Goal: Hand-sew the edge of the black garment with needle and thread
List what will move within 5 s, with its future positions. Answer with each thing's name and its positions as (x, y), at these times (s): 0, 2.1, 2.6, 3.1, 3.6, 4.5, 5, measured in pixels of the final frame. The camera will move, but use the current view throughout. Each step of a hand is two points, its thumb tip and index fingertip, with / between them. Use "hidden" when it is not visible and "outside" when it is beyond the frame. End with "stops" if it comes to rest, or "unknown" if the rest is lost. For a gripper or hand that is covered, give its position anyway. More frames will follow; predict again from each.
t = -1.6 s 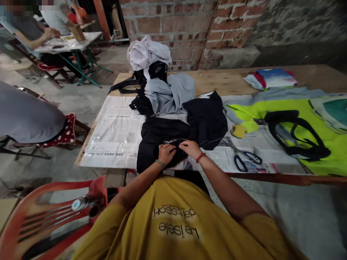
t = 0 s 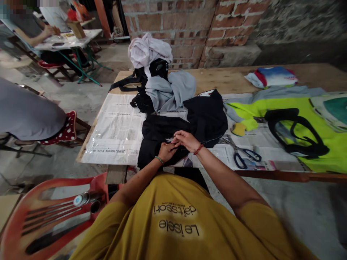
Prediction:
sewing needle with white thread: (173, 139) (304, 74) (182, 146) (186, 146) (188, 148) (187, 149) (188, 144)
left hand: (176, 149)/(178, 148) (176, 149)/(178, 147) (175, 150)/(177, 149) (163, 147)/(164, 148) (138, 146)/(141, 144) (181, 152)/(182, 146) (177, 154)/(177, 154)
right hand: (176, 136)/(175, 135) (305, 69)/(300, 76) (183, 152)/(181, 146) (187, 150)/(183, 149) (188, 150)/(185, 151) (187, 151)/(185, 152) (192, 146)/(186, 143)

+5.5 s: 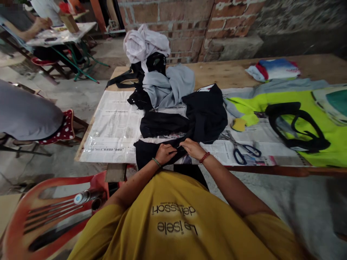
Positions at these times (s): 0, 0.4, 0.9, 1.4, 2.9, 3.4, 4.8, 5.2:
sewing needle with white thread: (179, 145) (179, 146) (176, 144) (176, 141) (176, 144) (177, 141) (185, 151) (184, 151)
right hand: (183, 146)/(179, 146) (184, 147)/(179, 147) (178, 146)/(174, 143) (176, 141)/(178, 144) (176, 143)/(177, 147) (178, 142)/(175, 142) (187, 154)/(185, 150) (187, 154)/(184, 151)

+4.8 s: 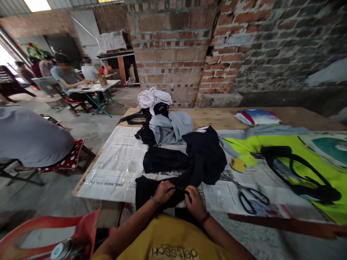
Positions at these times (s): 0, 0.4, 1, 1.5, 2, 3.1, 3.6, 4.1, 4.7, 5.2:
sewing needle with white thread: (185, 191) (184, 191) (184, 191) (184, 192) (183, 193) (179, 194) (174, 191) (176, 189) (176, 191) (182, 188)
right hand: (187, 194)/(185, 190) (188, 194)/(184, 191) (188, 195)/(184, 192) (187, 196)/(183, 193) (187, 195)/(183, 193) (181, 197)/(179, 197) (174, 190)/(173, 193) (177, 190)/(174, 191) (178, 193)/(176, 196) (184, 188)/(184, 189)

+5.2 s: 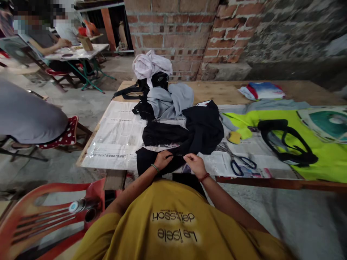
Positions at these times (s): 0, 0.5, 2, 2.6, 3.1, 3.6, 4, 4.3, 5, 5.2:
sewing needle with white thread: (183, 157) (178, 141) (168, 144) (202, 111) (247, 91) (289, 85) (212, 122) (177, 162) (175, 158) (175, 158)
right hand: (185, 156)/(184, 158) (181, 140)/(183, 141) (175, 139)/(174, 139) (203, 117)/(198, 116) (248, 92)/(245, 91) (292, 80)/(294, 79) (214, 122)/(211, 122) (177, 163)/(175, 165) (175, 160)/(174, 163) (175, 159)/(174, 163)

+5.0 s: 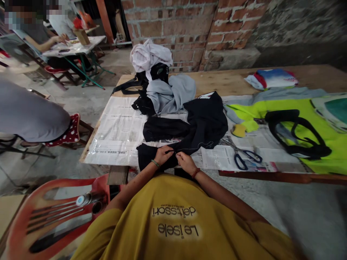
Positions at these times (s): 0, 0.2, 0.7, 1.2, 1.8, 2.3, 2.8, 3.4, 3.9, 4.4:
sewing needle with white thread: (176, 154) (176, 153) (176, 153) (175, 152) (175, 153) (184, 143) (175, 149) (176, 146) (175, 146) (180, 142)
right hand: (176, 155)/(175, 159) (176, 155)/(175, 158) (177, 155)/(175, 158) (176, 153)/(174, 156) (176, 155)/(176, 158) (184, 145)/(182, 144) (175, 149)/(174, 151) (176, 145)/(176, 146) (174, 145)/(176, 145) (179, 141)/(181, 142)

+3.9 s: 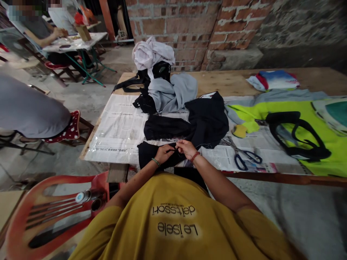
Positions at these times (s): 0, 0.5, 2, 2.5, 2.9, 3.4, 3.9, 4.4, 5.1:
sewing needle with white thread: (176, 144) (181, 141) (264, 72) (296, 66) (299, 67) (183, 144) (191, 146) (185, 147) (178, 153)
left hand: (173, 151)/(175, 150) (174, 153)/(176, 153) (174, 152)/(175, 152) (175, 152)/(175, 151) (175, 152)/(175, 152) (171, 153)/(173, 152) (163, 155)/(165, 155) (172, 156)/(175, 155) (173, 158)/(175, 158)
right hand: (175, 143)/(177, 144) (179, 140)/(182, 141) (268, 74)/(262, 69) (303, 68)/(297, 58) (308, 51)/(303, 55) (185, 145)/(182, 144) (192, 148)/(189, 145) (187, 150)/(183, 147) (183, 155)/(177, 154)

